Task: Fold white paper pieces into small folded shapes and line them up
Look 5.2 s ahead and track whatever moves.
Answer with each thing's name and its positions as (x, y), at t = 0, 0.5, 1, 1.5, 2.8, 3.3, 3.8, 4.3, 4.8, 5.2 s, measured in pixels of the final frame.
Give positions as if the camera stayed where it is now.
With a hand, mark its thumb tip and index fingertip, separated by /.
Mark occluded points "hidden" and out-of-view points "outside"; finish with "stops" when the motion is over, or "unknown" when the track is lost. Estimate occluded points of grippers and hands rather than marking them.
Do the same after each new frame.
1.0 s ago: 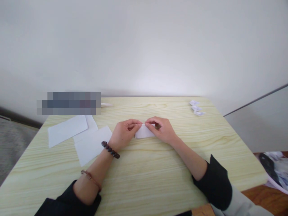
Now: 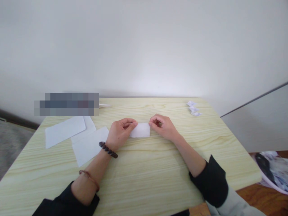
white paper piece with folds: (140, 130) (143, 131) (145, 130) (146, 132) (142, 130) stops
right hand: (150, 124)/(151, 126) (146, 126)/(145, 129) (149, 123)/(147, 126) (146, 124)/(147, 126) (146, 126)/(144, 126) (146, 124)/(144, 125) (147, 128)/(143, 127) stops

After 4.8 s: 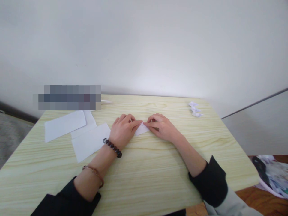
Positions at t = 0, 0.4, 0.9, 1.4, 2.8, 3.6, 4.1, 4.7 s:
white paper piece with folds: (142, 128) (143, 128) (143, 128) (142, 126) (141, 129) (143, 128) (139, 115) (140, 115)
left hand: (139, 124)/(142, 122) (139, 124)/(142, 123) (139, 124)/(142, 123) (137, 122)/(139, 119) (140, 122)/(141, 125) (140, 122)/(141, 125) (135, 114)/(134, 116) (137, 116)/(136, 115)
right hand: (148, 126)/(143, 127) (149, 126)/(143, 125) (153, 127)/(150, 127) (146, 121)/(146, 120) (145, 123)/(146, 127) (149, 120)/(147, 123) (145, 128)/(142, 117) (147, 124)/(142, 123)

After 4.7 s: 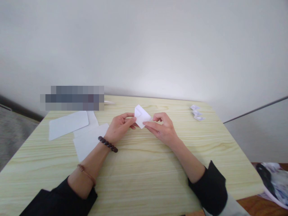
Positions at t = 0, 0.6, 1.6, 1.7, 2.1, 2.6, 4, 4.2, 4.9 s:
left hand: (139, 117)/(138, 116) (143, 125)/(141, 128) (147, 128)/(143, 129) (146, 129)/(143, 128) (145, 127)/(144, 126) (146, 128)/(144, 128) (146, 125)/(140, 129) (145, 125)/(140, 129) (147, 128)/(140, 128)
right hand: (148, 126)/(143, 125) (147, 126)/(146, 127) (148, 124)/(149, 125) (148, 124)/(149, 125) (147, 124)/(149, 125) (147, 125)/(148, 127) (148, 123)/(151, 124) stops

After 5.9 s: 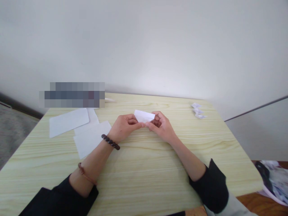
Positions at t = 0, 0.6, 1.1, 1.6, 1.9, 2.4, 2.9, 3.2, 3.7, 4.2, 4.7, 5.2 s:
white paper piece with folds: (144, 116) (144, 118) (144, 118) (142, 121) (142, 119) (142, 120) (145, 119) (145, 121) stops
left hand: (146, 123)/(142, 124) (146, 125)/(142, 126) (146, 126)/(143, 127) (146, 126)/(143, 134) (146, 126)/(142, 133) (146, 128)/(144, 133) (143, 119)/(141, 111) (139, 121)/(140, 113) (139, 122)/(138, 116) (140, 123)/(138, 115) (140, 122)/(141, 116) (140, 123)/(142, 119)
right hand: (146, 124)/(149, 119) (146, 124)/(150, 127) (149, 119)/(148, 128) (147, 121)/(150, 131) (146, 122)/(150, 129) (145, 124)/(150, 131) (148, 122)/(150, 124) (148, 122)/(151, 126) (147, 124)/(145, 117) (147, 124)/(145, 117) (147, 124)/(145, 122) (147, 124)/(144, 122)

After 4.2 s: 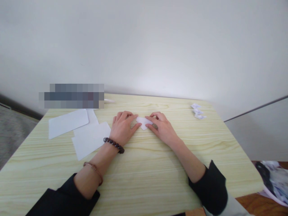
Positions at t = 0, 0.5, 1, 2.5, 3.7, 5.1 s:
white paper piece with folds: (144, 122) (144, 123) (144, 124) (145, 123) (144, 124) (145, 129)
left hand: (139, 123)/(138, 116) (139, 123)/(141, 117) (140, 123)/(141, 119) (140, 126)/(143, 122) (140, 123)/(142, 120) (142, 127)/(142, 123)
right hand: (147, 125)/(145, 118) (147, 125)/(144, 123) (147, 125)/(144, 123) (151, 125)/(151, 128) (148, 124)/(147, 120) (148, 126)/(147, 126)

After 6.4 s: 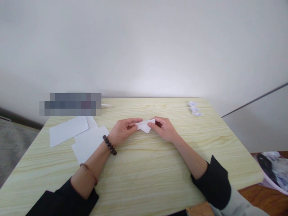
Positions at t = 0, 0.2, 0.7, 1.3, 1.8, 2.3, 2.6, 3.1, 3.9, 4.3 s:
left hand: (140, 126)/(143, 120) (143, 125)/(143, 121) (141, 122)/(141, 123) (142, 122)/(141, 124) (141, 122)/(141, 125) (143, 123)/(141, 124) (145, 126)/(142, 124) (143, 128)/(143, 128) (143, 126)/(145, 122) (144, 124)/(142, 123)

